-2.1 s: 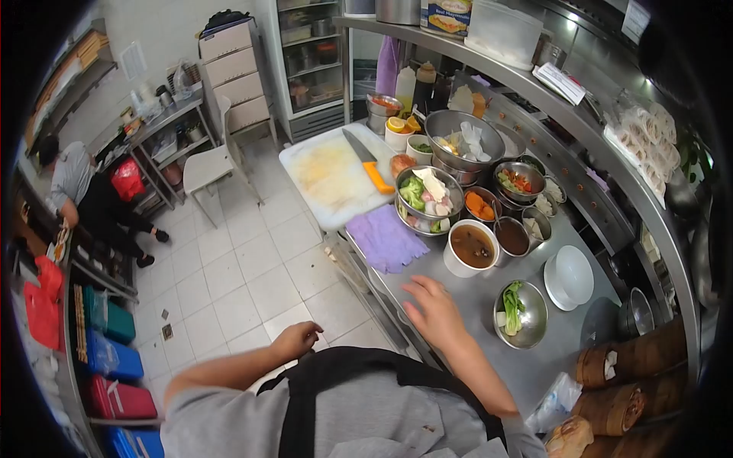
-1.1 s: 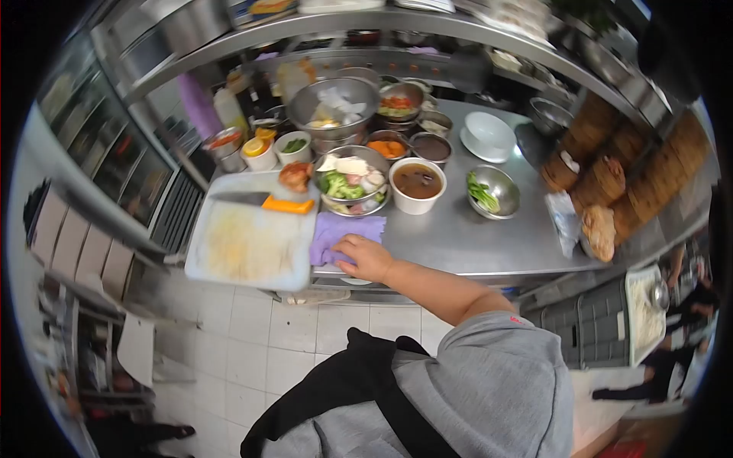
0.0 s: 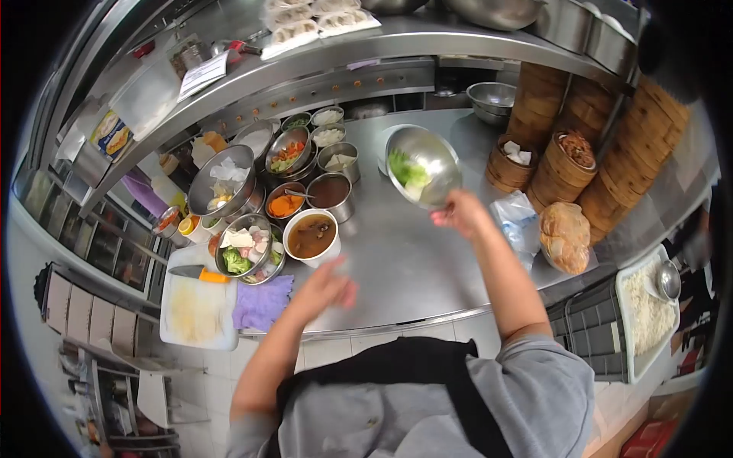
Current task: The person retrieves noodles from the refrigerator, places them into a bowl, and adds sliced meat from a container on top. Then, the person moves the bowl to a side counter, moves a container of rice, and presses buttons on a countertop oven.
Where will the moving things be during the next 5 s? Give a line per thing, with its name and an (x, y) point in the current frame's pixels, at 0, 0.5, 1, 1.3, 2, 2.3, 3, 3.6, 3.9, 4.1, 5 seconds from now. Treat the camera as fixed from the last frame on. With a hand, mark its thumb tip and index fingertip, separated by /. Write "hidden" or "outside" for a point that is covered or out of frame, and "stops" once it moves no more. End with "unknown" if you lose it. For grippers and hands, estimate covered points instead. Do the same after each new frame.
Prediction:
steel bowl of leafy greens: (423, 167) (473, 127) (469, 115) (454, 122) (428, 138) (428, 138) hidden hidden hidden hidden hidden
large white bowl: (405, 148) (406, 147) (400, 137) (411, 166) (406, 235) (406, 235) (406, 235) (406, 235) (406, 235) (406, 235) hidden
left hand: (345, 277)/(344, 256) (389, 162)/(394, 166) (390, 160)/(394, 161) (380, 182)/(379, 182) (317, 336)/(320, 322) (244, 430)/(247, 431) (200, 428)/(209, 434) (136, 363)/(138, 359) (136, 323)/(136, 313) (132, 309)/(133, 300) (79, 171)/(75, 169)
right hand: (445, 195)/(437, 194) (492, 150)/(483, 150) (478, 136)/(469, 139) (456, 130)/(451, 131) (385, 182)/(382, 172) (212, 331)/(208, 329) (128, 371)/(128, 371) (154, 322)/(154, 319) (152, 309)/(156, 302) (141, 294)/(144, 288) (157, 214)/(160, 212)

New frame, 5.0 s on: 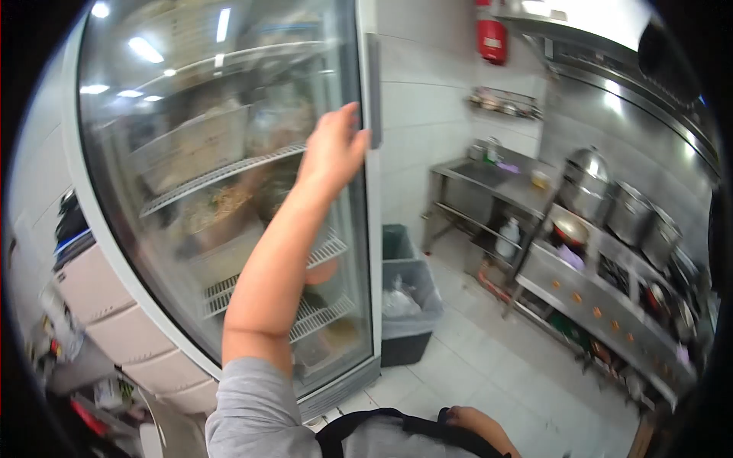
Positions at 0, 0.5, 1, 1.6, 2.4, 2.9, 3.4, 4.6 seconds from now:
glass refrigerator door: (235, 195) (286, 178) (141, 384) hidden (88, 427) (294, 407) (258, 364) (370, 334)
bundle of yellow noodles: hidden hidden outside outside (307, 156) (409, 310) (450, 341) outside
clear plastic noodle bag: hidden hidden outside outside (305, 153) (406, 304) (450, 341) outside
left hand: (365, 129)/(353, 101) (393, 102)/(378, 97) unknown
right hand: (447, 421)/(448, 410) (444, 286)/(433, 282) (407, 159)/(404, 155) outside outside (408, 277)/(393, 269) (437, 336)/(447, 353) outside

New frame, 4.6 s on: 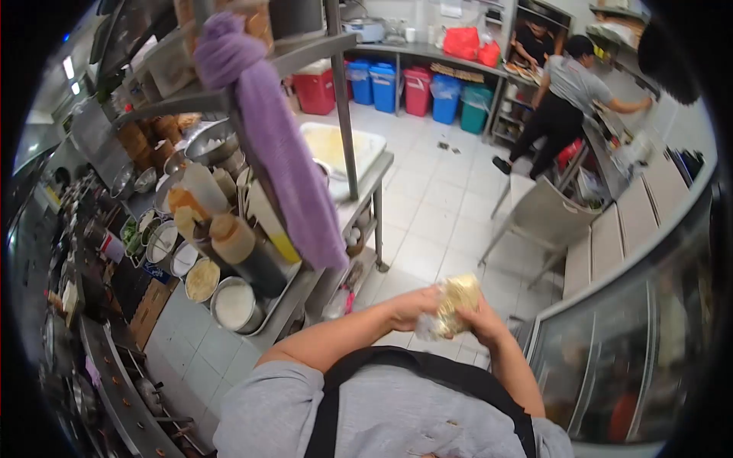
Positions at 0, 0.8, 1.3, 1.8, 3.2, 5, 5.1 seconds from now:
bundle of yellow noodles: (456, 303) (479, 160) (444, 121) (400, 102) (223, 81) (212, 131) (212, 131)
clear plastic noodle bag: (444, 313) (477, 159) (446, 118) (403, 98) (227, 82) hidden hidden
left hand: (439, 312)/(464, 292) (471, 141)/(473, 149) (446, 103)/(434, 113) (397, 87)/(394, 95) (271, 118)/(265, 122) unknown
right hand: (458, 306)/(458, 279) (486, 145)/(480, 139) (449, 101)/(440, 108) (402, 75)/(391, 85) (227, 64)/(220, 69) unknown

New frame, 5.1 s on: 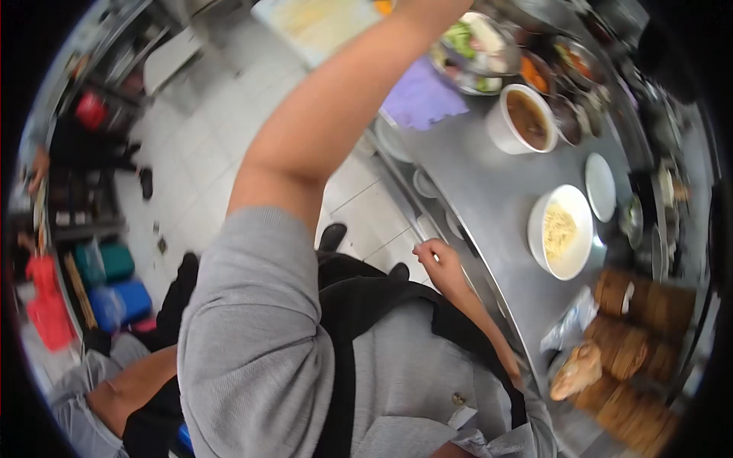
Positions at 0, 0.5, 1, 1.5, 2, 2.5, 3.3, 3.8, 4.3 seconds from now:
clear lidded plastic container: hidden (346, 120) (346, 120) (346, 120) (351, 114) (352, 116) (386, 179) (415, 183) (411, 194)

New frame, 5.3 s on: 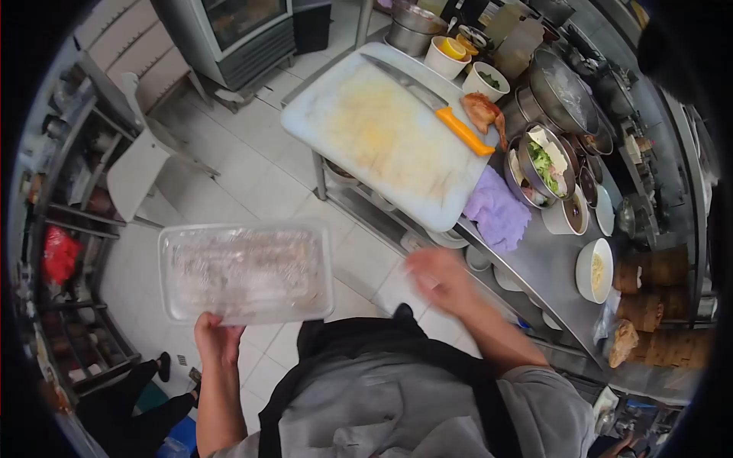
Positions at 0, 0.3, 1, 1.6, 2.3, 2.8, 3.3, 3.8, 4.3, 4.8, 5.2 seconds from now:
purple cleaning cloth: (496, 210) (491, 204) (427, 149) (312, 132) (344, 93) (457, 110) (404, 135) (301, 160) (409, 181) (492, 228) (508, 229)
clear lidded container of sliced meat: (246, 273) (302, 209) (351, 142) (353, 134) (390, 110) (376, 115) (365, 119) (393, 124) (392, 121) (390, 119) (384, 119)
left hand: (219, 314)/(226, 290) (251, 242)/(264, 209) (267, 135)/(266, 140) (272, 120)/(302, 125) (299, 124)/(297, 112) (299, 123)/(294, 114) (298, 123)/(293, 112) (264, 126)/(301, 136) (301, 120)/(295, 124) (292, 111)/(281, 114) (290, 118)/(278, 117)
right hand: (415, 276)/(411, 261) (496, 225)/(505, 210) (424, 160)/(431, 125) (313, 169)/(300, 148) (326, 94)/(331, 77) (442, 104)/(458, 98) (385, 142)/(416, 143) (290, 130)/(302, 116) (410, 172)/(397, 149) (493, 238)/(491, 223) (477, 193)/(487, 165)

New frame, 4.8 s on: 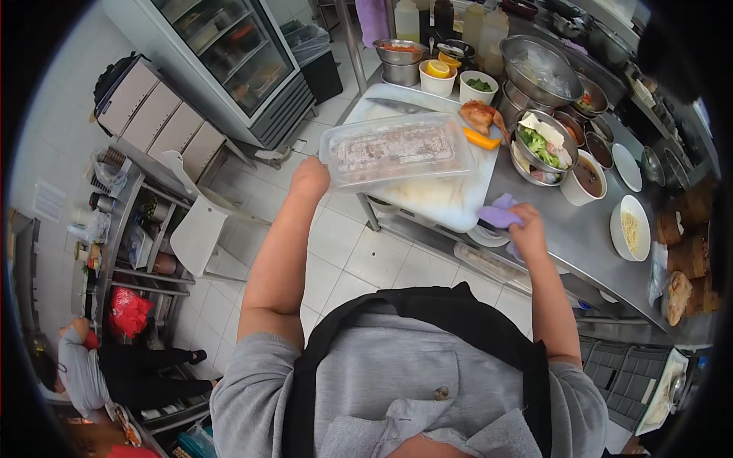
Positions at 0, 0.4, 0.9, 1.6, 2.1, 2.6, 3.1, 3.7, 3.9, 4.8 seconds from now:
clear lidded container of sliced meat: (396, 151) (392, 152) (392, 157) (389, 171) (397, 189) (397, 161) (407, 154) (404, 161) (404, 159) (422, 170)
left hand: (325, 163)/(317, 166) (324, 168)/(316, 169) (329, 180)/(325, 182) (346, 206)/(350, 200) (350, 233)/(351, 234) (402, 203)/(368, 186) (404, 186)/(360, 163) (412, 183)/(397, 158) (414, 183)/(397, 160) (459, 85)/(457, 51)
right hand: (513, 224)/(508, 211) (483, 189)/(485, 163) (448, 118)/(456, 119) (399, 223)/(396, 220) (405, 216)/(403, 218) (451, 153)/(453, 149) (477, 151)/(478, 150) (467, 151)/(478, 152) (466, 153)/(479, 154) (470, 157)/(474, 160)

